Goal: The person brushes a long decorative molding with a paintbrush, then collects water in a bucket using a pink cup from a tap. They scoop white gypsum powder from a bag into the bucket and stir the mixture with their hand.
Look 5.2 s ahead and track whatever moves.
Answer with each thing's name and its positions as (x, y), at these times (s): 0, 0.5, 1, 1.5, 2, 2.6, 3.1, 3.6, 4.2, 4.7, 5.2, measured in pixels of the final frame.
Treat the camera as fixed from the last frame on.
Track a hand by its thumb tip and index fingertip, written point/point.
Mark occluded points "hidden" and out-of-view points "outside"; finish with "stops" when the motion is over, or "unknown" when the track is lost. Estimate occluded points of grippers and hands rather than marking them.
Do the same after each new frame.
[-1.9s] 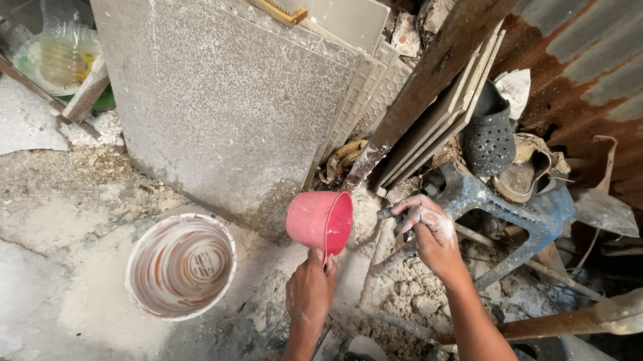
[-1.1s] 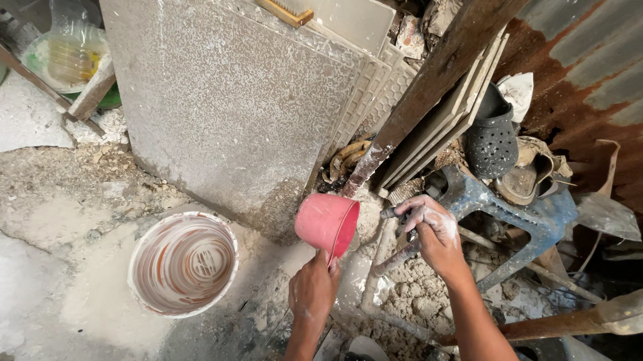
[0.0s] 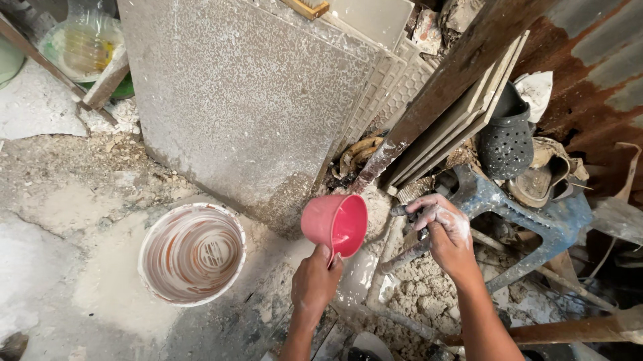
pink plastic cup with handle: (335, 224) (333, 221) (303, 221) (153, 261) (146, 281) (182, 250) (332, 234) (357, 19) outside stops
plaster-streaked bucket: (193, 254) (193, 254) (193, 254) (193, 254) (193, 254) (193, 254) (193, 254) (193, 254) (193, 254) (176, 258) outside
left hand: (338, 258)/(330, 261) (338, 258)/(329, 258) (307, 255)/(298, 261) (187, 285)/(181, 292) (181, 305)/(176, 309) (211, 278)/(205, 290) (319, 276)/(314, 269) (297, 114)/(316, 84) (240, 150)/(248, 115) (177, 285)/(182, 286) outside
right hand: (428, 215)/(420, 227) (429, 215)/(421, 227) (403, 258)/(397, 268) (256, 269)/(253, 261) (247, 264)/(245, 262) (296, 243)/(291, 240) (367, 235)/(367, 222) (368, 251)/(366, 240) (307, 237)/(303, 230) (184, 214)/(207, 202) (210, 277)/(240, 272)

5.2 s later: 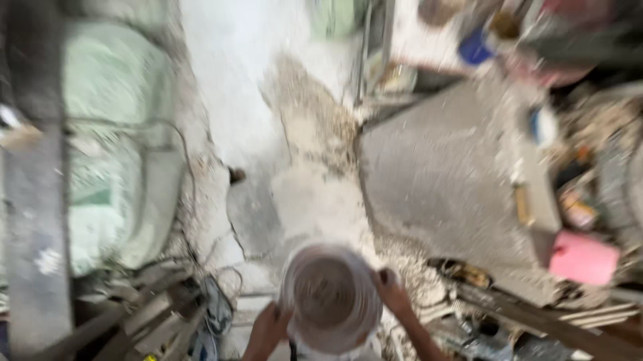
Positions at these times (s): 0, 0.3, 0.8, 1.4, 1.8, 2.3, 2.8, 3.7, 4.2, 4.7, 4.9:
plaster-streaked bucket: (330, 298) (292, 305) (206, 11) outside outside outside outside outside outside outside outside
left hand: (292, 308)/(281, 317) (245, 317)/(233, 331) (137, 60)/(138, 86) outside outside outside outside outside outside outside outside
right hand: (372, 271)/(378, 277) (367, 282)/(379, 299) (329, 24)/(332, 46) outside outside outside outside outside outside outside outside

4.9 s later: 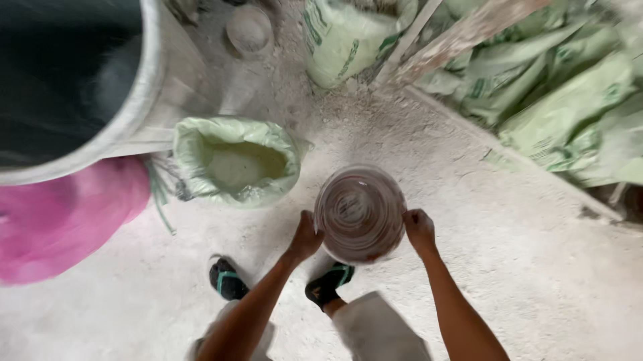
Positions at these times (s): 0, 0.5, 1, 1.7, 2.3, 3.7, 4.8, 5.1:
plaster-streaked bucket: (360, 215) (350, 188) (317, 210) stops
open green gypsum bag with rolled rim: (237, 161) (237, 161) (260, 168) (262, 171) (248, 185) (253, 205) (255, 203) (259, 208)
left hand: (323, 225)/(315, 216) (313, 219)/(309, 215) (227, 165)/(195, 146) (211, 156)/(228, 151) (211, 186)/(207, 170) (232, 184)/(222, 165) (240, 181)/(230, 163) (248, 182)/(238, 163)
right hand: (404, 209)/(406, 215) (385, 173)/(392, 176) (287, 149)/(312, 126) (300, 135)/(306, 131) (268, 188)/(269, 183) (264, 199)/(268, 195) (259, 179)/(260, 166) (258, 207)/(254, 196)

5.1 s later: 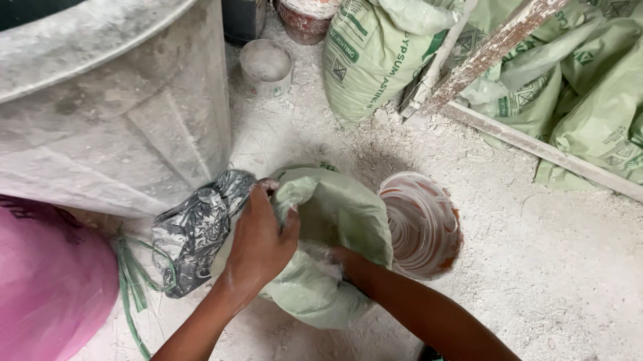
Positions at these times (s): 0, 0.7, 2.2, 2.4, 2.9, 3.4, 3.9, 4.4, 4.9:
open green gypsum bag with rolled rim: (321, 244) (323, 243) (306, 208) (303, 213) (310, 224) (322, 238) (327, 231) (329, 232) (323, 233)
left hand: (294, 208)/(274, 183) (303, 191)/(298, 170) (241, 201)/(222, 163) (250, 218)/(224, 192) (304, 234)/(284, 210) (302, 224)/(288, 209) (300, 195)/(279, 179) (295, 194)/(274, 183) (290, 199)/(275, 185)
right hand: (290, 269)/(279, 256) (314, 233)/(299, 207) (370, 142)/(380, 128) (357, 150)/(356, 142) (298, 221)/(297, 211) (299, 269)/(295, 259) (354, 232)/(348, 219) (407, 223)/(403, 213) (367, 230)/(356, 214)

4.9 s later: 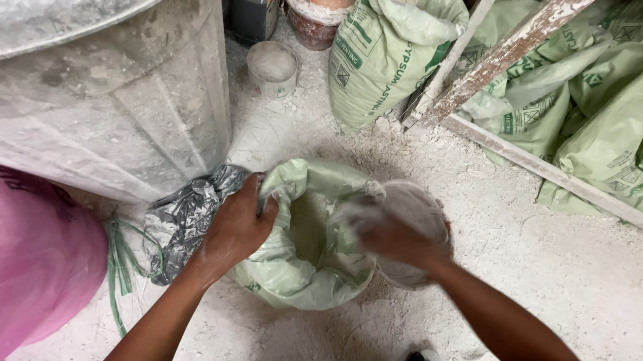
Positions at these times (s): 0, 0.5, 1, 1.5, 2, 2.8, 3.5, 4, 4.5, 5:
open green gypsum bag with rolled rim: (306, 234) (297, 236) (296, 231) (309, 241) (312, 240) stops
left hand: (276, 198)/(264, 183) (249, 205)/(243, 188) (257, 203)/(249, 176) (273, 206)/(266, 174) (286, 195)/(268, 174) (277, 196)/(270, 172) (283, 206)/(279, 191) (272, 190)/(266, 184) (270, 191)/(261, 175) (276, 213)/(266, 173)
right hand: (352, 235)/(343, 218) (287, 256)/(280, 244) (281, 215)/(276, 202) (285, 266)/(275, 252) (378, 226)/(368, 207) (336, 234)/(327, 219) (283, 259)/(276, 253) (345, 234)/(332, 228) (403, 222)/(394, 219) (297, 244)/(293, 245)

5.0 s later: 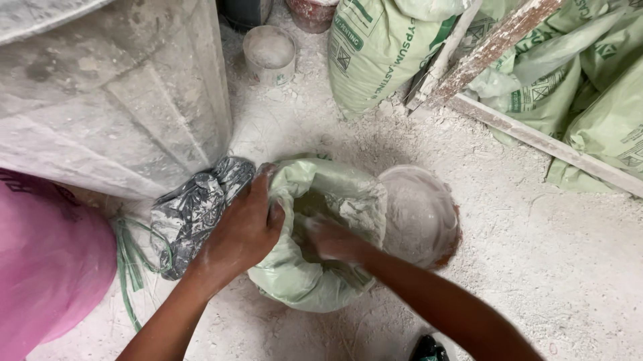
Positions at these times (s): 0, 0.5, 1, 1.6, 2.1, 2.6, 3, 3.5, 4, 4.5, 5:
left hand: (279, 203)/(266, 163) (270, 201)/(261, 167) (268, 190)/(262, 162) (272, 199)/(254, 166) (276, 204)/(254, 169) (275, 202)/(254, 170) (274, 202)/(251, 174) (275, 201)/(258, 174) (268, 199)/(253, 172) (309, 249)/(311, 226) (358, 301)/(353, 279)
right hand: (302, 233)/(298, 234) (289, 246)/(286, 243) (393, 200)/(385, 194) (398, 189)/(390, 186) (270, 248)/(268, 241) (357, 247)/(336, 229) (412, 194)/(405, 184) (315, 236)/(309, 240) (284, 256)/(275, 243) (399, 208)/(390, 189) (399, 210)/(395, 201)

